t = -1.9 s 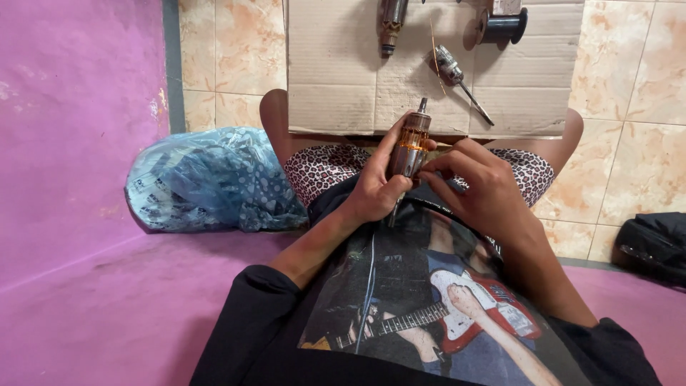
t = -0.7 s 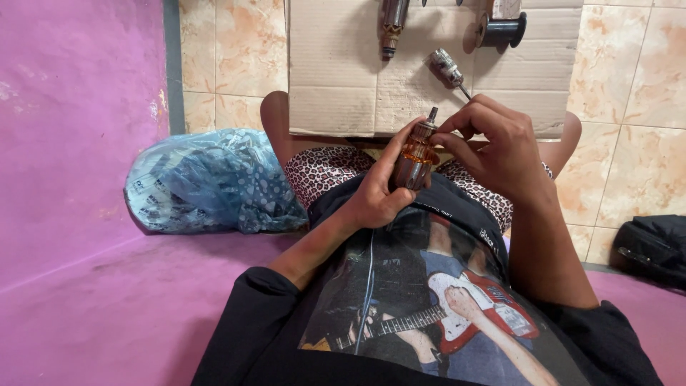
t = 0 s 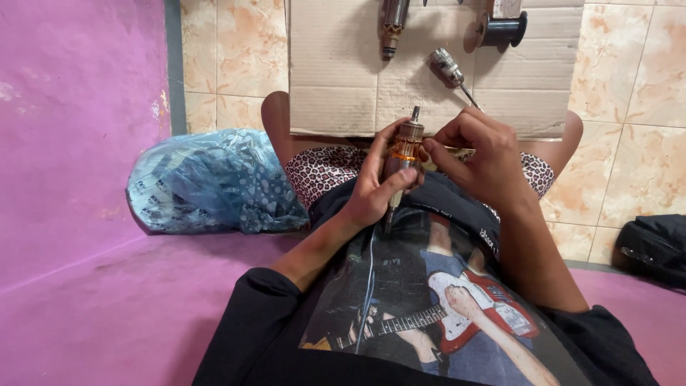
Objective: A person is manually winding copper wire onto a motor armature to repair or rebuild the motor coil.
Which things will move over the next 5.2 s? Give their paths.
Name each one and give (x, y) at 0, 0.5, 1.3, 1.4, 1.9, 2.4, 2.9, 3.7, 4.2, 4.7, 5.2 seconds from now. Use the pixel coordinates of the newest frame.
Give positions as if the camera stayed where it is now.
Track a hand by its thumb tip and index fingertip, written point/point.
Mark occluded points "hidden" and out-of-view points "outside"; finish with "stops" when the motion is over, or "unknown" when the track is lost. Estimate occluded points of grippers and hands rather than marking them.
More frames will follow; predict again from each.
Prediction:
motor armature with bright copper windings: (404, 159) (400, 146) (399, 155) (398, 155) (398, 154) (393, 155) (406, 155) (415, 153) (400, 139) (404, 142) (410, 149)
thin copper wire strand: hidden (444, 99) (442, 107) (440, 107) (437, 107) (433, 109) (441, 76) (441, 74) (434, 85) (447, 81) (443, 62)
left hand: (409, 172)/(407, 118) (396, 145)/(397, 103) (397, 139)/(408, 126) (395, 137)/(408, 126) (392, 136)/(408, 123) (379, 131)/(406, 124) (413, 175)/(404, 119) (411, 185)/(421, 122) (394, 164)/(399, 110) (407, 174)/(401, 109) (412, 180)/(413, 115)
right hand: (423, 141)/(437, 139) (414, 162)/(427, 163) (410, 185)/(422, 190) (408, 188)/(420, 191) (406, 196)/(410, 194) (404, 198)/(413, 193) (421, 179)/(441, 177) (421, 175)/(438, 170) (399, 184)/(410, 183) (420, 173)/(432, 175) (425, 166)/(432, 163)

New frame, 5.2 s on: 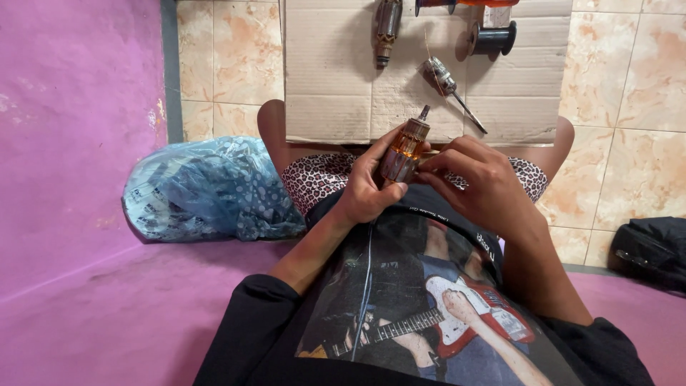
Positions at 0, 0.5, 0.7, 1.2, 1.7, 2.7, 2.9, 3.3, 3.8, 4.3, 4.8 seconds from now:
left hand: (407, 187)/(407, 123) (405, 196)/(413, 130) (402, 194)/(413, 129) (407, 194)/(418, 127) (411, 196)/(423, 130) (409, 169)/(418, 139) (414, 164)/(417, 135) (417, 166)/(413, 137) (411, 168)/(415, 141) (405, 163)/(412, 141) (410, 161)/(412, 145)
right hand: (419, 173)/(426, 170) (423, 162)/(431, 159) (422, 161)/(433, 158) (428, 151)/(439, 148) (432, 144)/(447, 140) (429, 144)/(448, 144) (426, 142)/(448, 142) (425, 135)/(445, 131) (423, 134)/(442, 125) (423, 134)/(444, 127) (421, 139)/(441, 132)

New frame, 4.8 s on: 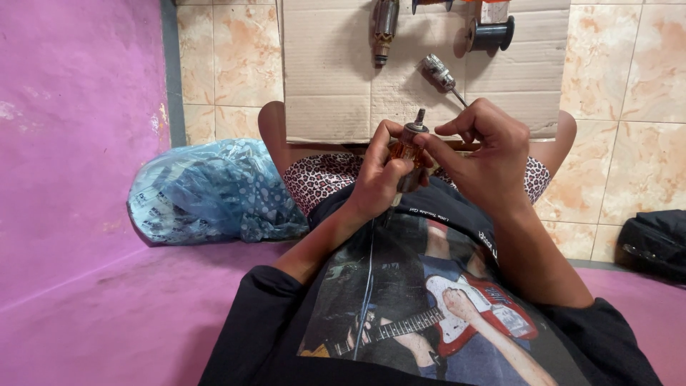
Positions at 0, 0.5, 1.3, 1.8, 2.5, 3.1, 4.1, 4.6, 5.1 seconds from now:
motor armature with bright copper windings: (407, 157) (406, 156) (392, 161) (389, 164) stops
thin copper wire strand: hidden hidden (420, 86) (423, 106) (425, 107) stops
left hand: (410, 156)/(412, 140) (409, 149)/(410, 139) (389, 139)/(392, 132) (378, 145)/(391, 131) (381, 144)/(388, 126) (380, 142)/(385, 126) (373, 146)/(381, 127) (380, 151)/(381, 130) (376, 154)/(381, 130)
right hand: (420, 134)/(441, 127) (418, 137)/(439, 138) (399, 176)/(414, 176) (391, 188)/(408, 190) (390, 192)/(407, 194) (394, 192)/(411, 192) (394, 196)/(410, 197) stops

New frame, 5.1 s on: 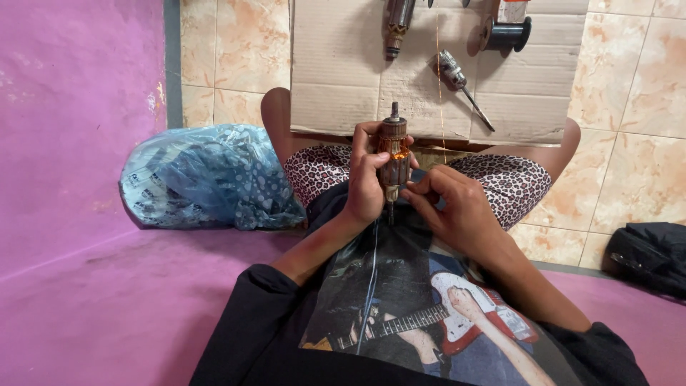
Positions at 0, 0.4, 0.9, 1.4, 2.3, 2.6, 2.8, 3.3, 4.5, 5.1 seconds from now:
thin copper wire strand: (441, 105) (444, 106) (445, 105) (443, 105) (432, 107) (431, 107) (429, 106) (424, 105) (433, 104) (439, 94)
left hand: (385, 149)/(390, 125) (386, 152)/(390, 126) (409, 160)/(392, 129) (415, 163)/(390, 126) (377, 151)/(382, 125) (387, 161)/(388, 121) (380, 161)/(386, 122) (376, 159)/(391, 120) (386, 146)/(395, 120) (404, 187)/(403, 120)
right hand: (404, 195)/(418, 194) (409, 194)/(425, 194) (414, 192)/(428, 194) (412, 195)/(428, 196) (393, 204)/(408, 205) (390, 205)/(404, 204) (388, 208)/(401, 205) (381, 206)/(397, 203) (397, 194)/(409, 191) (406, 186)/(422, 181)

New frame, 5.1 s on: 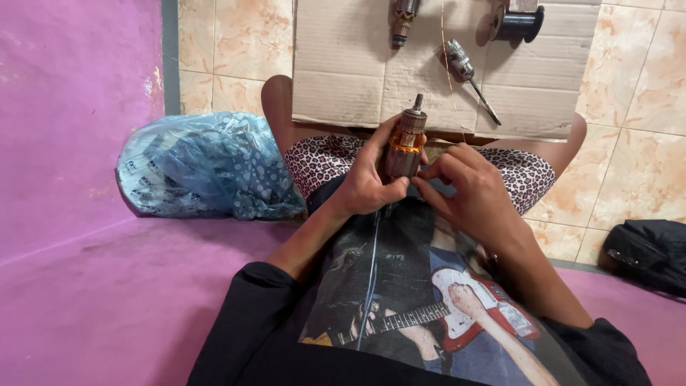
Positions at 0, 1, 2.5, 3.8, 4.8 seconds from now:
motor armature with bright copper windings: (405, 151) (409, 169) (412, 166) (417, 168) (418, 170)
thin copper wire strand: (450, 86) hidden (452, 56) hidden hidden
left hand: (410, 182)/(411, 112) (416, 197)/(423, 117) (410, 204)/(429, 120) (412, 204)/(431, 130) (402, 207)/(439, 137)
right hand: (412, 180)/(429, 176) (430, 172)/(440, 172) (431, 172)/(446, 170) (438, 165)/(452, 162) (445, 162)/(465, 164)

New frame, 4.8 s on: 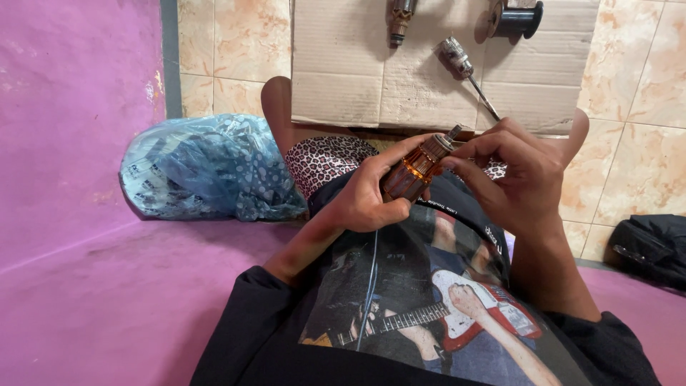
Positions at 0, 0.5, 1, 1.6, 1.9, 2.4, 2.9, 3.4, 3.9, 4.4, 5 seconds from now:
motor armature with bright copper windings: (416, 170) (417, 170) (412, 162) (397, 151) (395, 147) (393, 144) (402, 165) (396, 165) (395, 159) (403, 160) (401, 161)
thin copper wire strand: hidden hidden hidden (451, 84) (448, 91) (441, 91) (446, 99) (442, 103) (442, 103) (445, 106) (445, 109)
left hand: (400, 208)/(436, 138) (403, 209)/(433, 138) (418, 175)/(429, 130) (361, 118)/(403, 108) (367, 117)/(399, 97) (361, 109)/(392, 93) (391, 173)/(395, 126) (395, 179)/(394, 126) (388, 167)/(391, 118) (391, 167)/(400, 120) (401, 181)/(404, 121)
right hand: (443, 162)/(463, 164) (443, 158)/(467, 165) (440, 156)/(466, 168) (419, 159)/(426, 156) (415, 162)/(422, 159) (407, 170)/(414, 169) (412, 193)/(424, 195) (405, 194)/(416, 197) (401, 197)/(415, 199) (399, 203)/(412, 205) (399, 208)/(406, 207)

